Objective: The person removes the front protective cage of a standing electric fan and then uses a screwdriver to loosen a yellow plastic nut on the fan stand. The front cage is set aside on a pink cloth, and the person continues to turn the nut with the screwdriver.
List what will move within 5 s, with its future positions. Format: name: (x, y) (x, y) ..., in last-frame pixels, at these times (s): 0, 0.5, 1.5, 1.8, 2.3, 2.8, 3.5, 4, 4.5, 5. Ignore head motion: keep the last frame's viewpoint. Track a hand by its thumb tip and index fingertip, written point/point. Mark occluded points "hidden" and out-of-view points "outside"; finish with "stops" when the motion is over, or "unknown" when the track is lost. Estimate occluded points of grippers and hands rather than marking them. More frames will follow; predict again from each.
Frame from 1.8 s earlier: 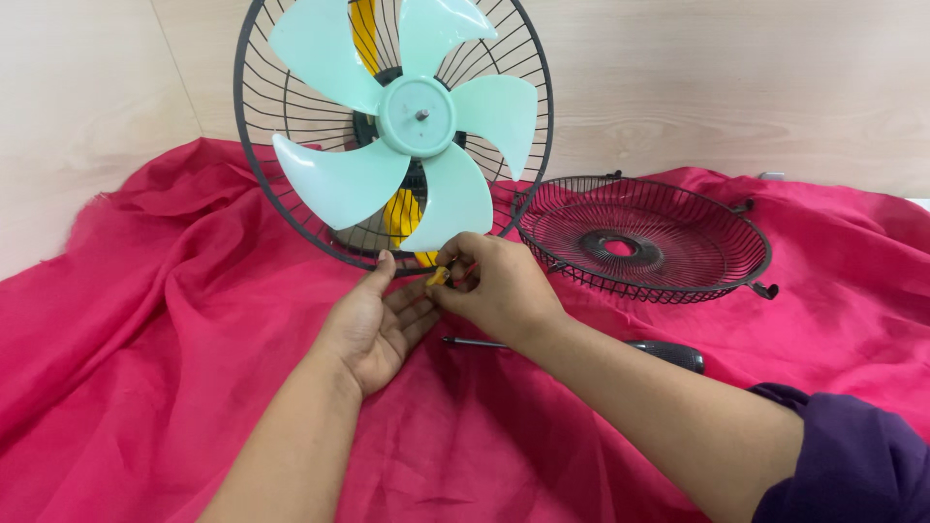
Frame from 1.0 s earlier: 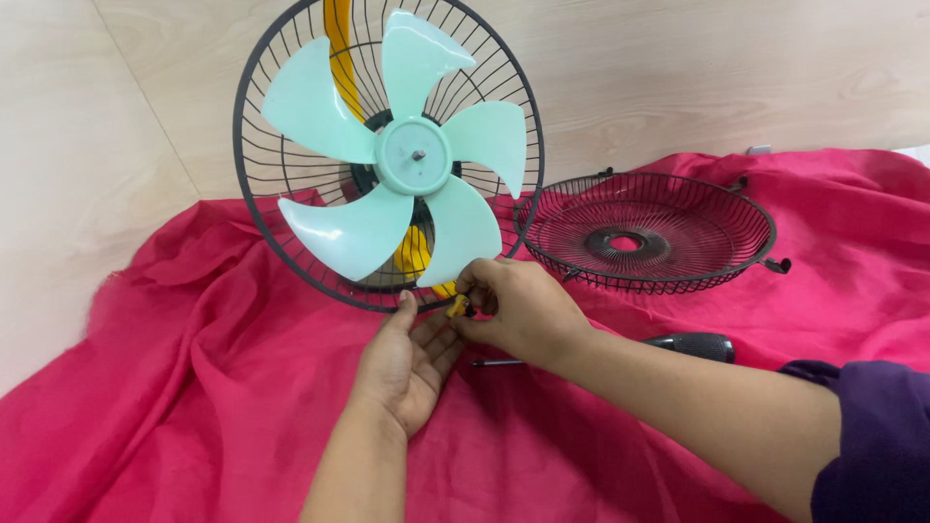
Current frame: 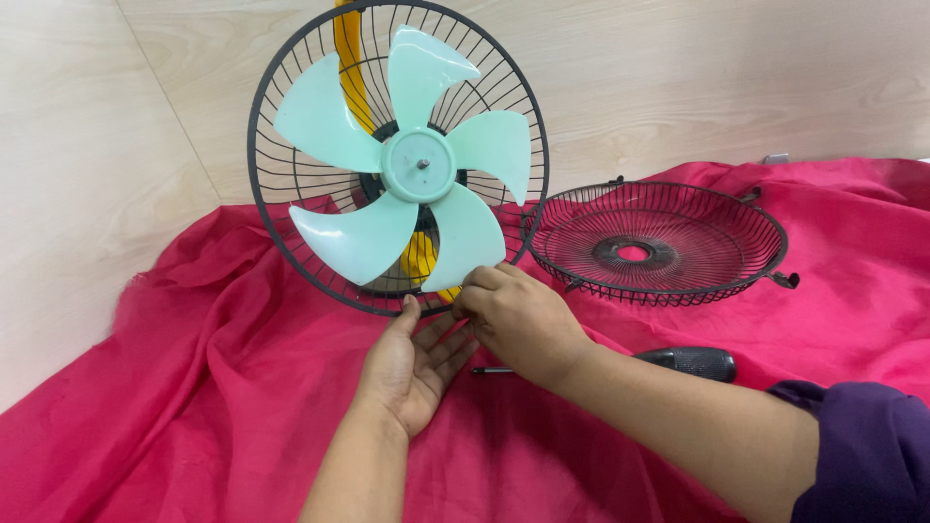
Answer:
right hand: (475, 323)/(460, 308) (481, 323)/(469, 302) (469, 323)/(473, 306) (466, 331)/(472, 307) (465, 330)/(470, 300) (465, 323)/(482, 305) stops

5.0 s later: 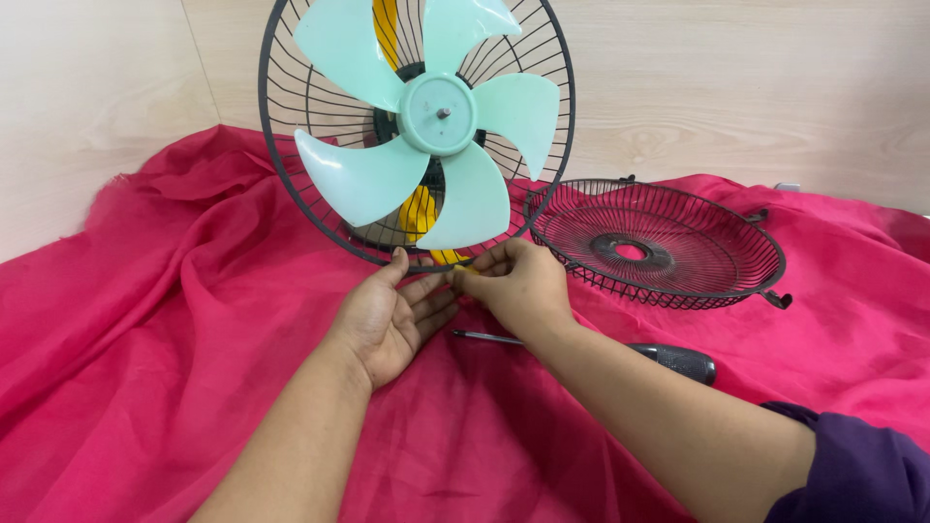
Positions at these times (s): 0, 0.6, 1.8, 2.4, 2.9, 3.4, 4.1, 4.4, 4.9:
small yellow plastic nut: (465, 270) (467, 268) (464, 273) (465, 273) (466, 272) (459, 268) (458, 261) (456, 264) (448, 279)
right hand: (459, 278)/(478, 272) (457, 277)/(481, 264) (453, 282)/(479, 272) (449, 287)/(473, 268) (458, 284)/(471, 270) (445, 287)/(462, 258) (456, 280)/(472, 251) (466, 283)/(448, 256) (448, 264)/(472, 279)

